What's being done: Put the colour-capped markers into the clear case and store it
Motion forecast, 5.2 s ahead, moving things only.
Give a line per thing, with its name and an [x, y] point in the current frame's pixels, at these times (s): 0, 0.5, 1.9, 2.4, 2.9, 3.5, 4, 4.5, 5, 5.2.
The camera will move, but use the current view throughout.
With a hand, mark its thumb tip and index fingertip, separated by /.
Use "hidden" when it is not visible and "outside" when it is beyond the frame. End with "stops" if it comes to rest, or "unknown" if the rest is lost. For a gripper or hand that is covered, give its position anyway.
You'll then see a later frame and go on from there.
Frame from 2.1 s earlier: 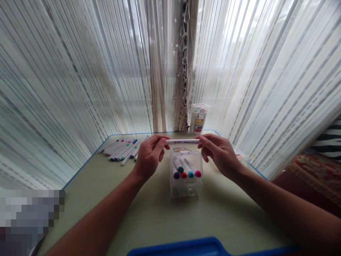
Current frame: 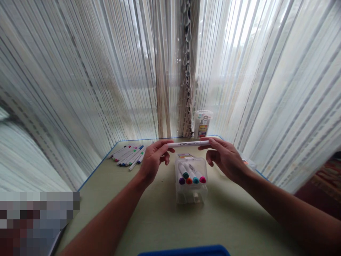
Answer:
left hand: [170, 146]/[174, 143] [174, 148]/[173, 146] [167, 146]/[172, 144] [178, 151]/[174, 150] [176, 149]/[174, 147] [171, 148]/[175, 142] [168, 148]/[174, 141] [172, 150]/[174, 143] [179, 153]/[175, 151] [176, 148]/[175, 149]
right hand: [210, 139]/[202, 140] [203, 146]/[201, 143] [208, 142]/[201, 142] [202, 148]/[202, 147] [201, 148]/[202, 148] [209, 142]/[203, 142] [209, 142]/[204, 141] [205, 145]/[202, 142] [199, 154]/[202, 151] [202, 148]/[203, 149]

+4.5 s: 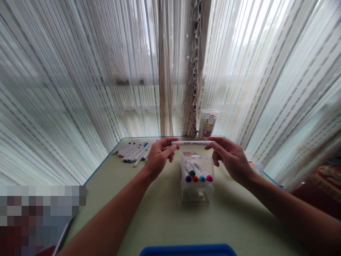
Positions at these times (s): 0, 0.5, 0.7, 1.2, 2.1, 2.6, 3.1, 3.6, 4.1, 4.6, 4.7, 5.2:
left hand: [178, 146]/[179, 140] [185, 149]/[181, 148] [181, 145]/[181, 146] [175, 141]/[179, 140] [178, 143]/[179, 142] [177, 142]/[179, 141] [183, 148]/[179, 147] [185, 150]/[180, 149] [184, 148]/[181, 147] [180, 145]/[180, 144] [179, 145]/[180, 143] [174, 142]/[180, 142]
right hand: [211, 143]/[208, 140] [205, 151]/[208, 149] [209, 145]/[209, 147] [215, 139]/[209, 141] [211, 143]/[207, 142] [215, 140]/[208, 142] [207, 147]/[208, 147] [207, 150]/[205, 146] [209, 146]/[205, 144] [210, 143]/[205, 143] [211, 142]/[205, 142] [214, 140]/[207, 141]

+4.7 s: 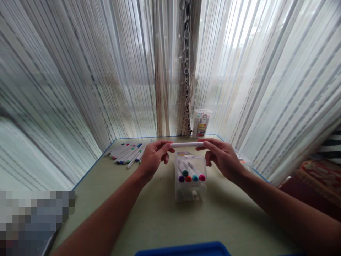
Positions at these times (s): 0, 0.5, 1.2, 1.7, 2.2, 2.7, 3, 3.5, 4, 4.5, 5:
left hand: [172, 145]/[174, 144] [168, 142]/[174, 142] [178, 151]/[173, 151] [173, 147]/[173, 148] [174, 146]/[173, 145] [176, 147]/[174, 148] [172, 145]/[174, 144] [170, 144]/[172, 141] [176, 149]/[174, 146] [177, 150]/[173, 149] [170, 144]/[173, 141]
right hand: [204, 142]/[199, 142] [207, 140]/[200, 141] [199, 148]/[199, 149] [202, 145]/[199, 147] [203, 143]/[200, 144] [199, 147]/[198, 148] [203, 143]/[198, 144] [205, 140]/[200, 142] [200, 148]/[201, 146] [198, 149]/[199, 148] [205, 141]/[200, 141]

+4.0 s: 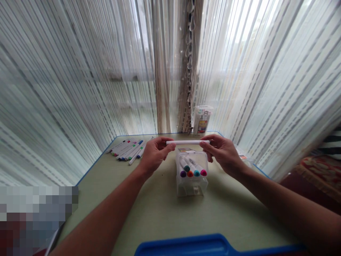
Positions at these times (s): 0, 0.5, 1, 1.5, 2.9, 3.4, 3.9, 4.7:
left hand: [177, 145]/[175, 143] [178, 147]/[174, 145] [170, 141]/[174, 138] [169, 140]/[173, 137] [180, 146]/[176, 147] [178, 146]/[177, 144] [178, 146]/[177, 145] [173, 142]/[175, 140]
right hand: [201, 144]/[201, 143] [199, 145]/[200, 144] [206, 138]/[201, 137] [208, 136]/[201, 137] [200, 146]/[199, 145] [200, 144]/[199, 144] [200, 144]/[199, 143] [204, 139]/[200, 139]

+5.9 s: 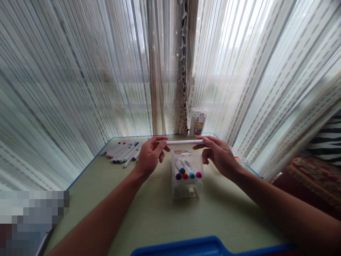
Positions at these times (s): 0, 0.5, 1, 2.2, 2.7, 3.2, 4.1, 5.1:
left hand: [168, 141]/[168, 140] [173, 145]/[170, 146] [176, 149]/[169, 149] [165, 143]/[169, 144] [165, 143]/[167, 139] [165, 142]/[166, 138] [173, 146]/[171, 137] [170, 146]/[168, 144]
right hand: [203, 138]/[197, 141] [198, 142]/[197, 145] [196, 145]/[196, 146] [202, 138]/[196, 142] [201, 138]/[196, 142] [198, 143]/[198, 140] [191, 151]/[188, 148] [198, 147]/[196, 141]

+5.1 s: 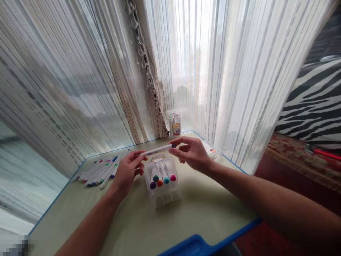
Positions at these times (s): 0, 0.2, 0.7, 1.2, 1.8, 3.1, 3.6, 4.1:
white marker with black end: [158, 150] [158, 150] [155, 150] [153, 152] [155, 147] [155, 147] [184, 134] [181, 167]
left hand: [146, 155]/[146, 153] [147, 155]/[146, 153] [140, 153]/[139, 149] [138, 154]/[139, 151] [136, 152]/[138, 150] [135, 150]/[136, 156] [129, 150]/[140, 155] [133, 153]/[141, 157]
right hand: [170, 152]/[170, 145] [170, 153]/[169, 146] [170, 151]/[170, 149] [168, 155]/[169, 152] [172, 145]/[171, 144] [173, 145]/[173, 141] [206, 119]/[202, 119] [192, 169]/[195, 158]

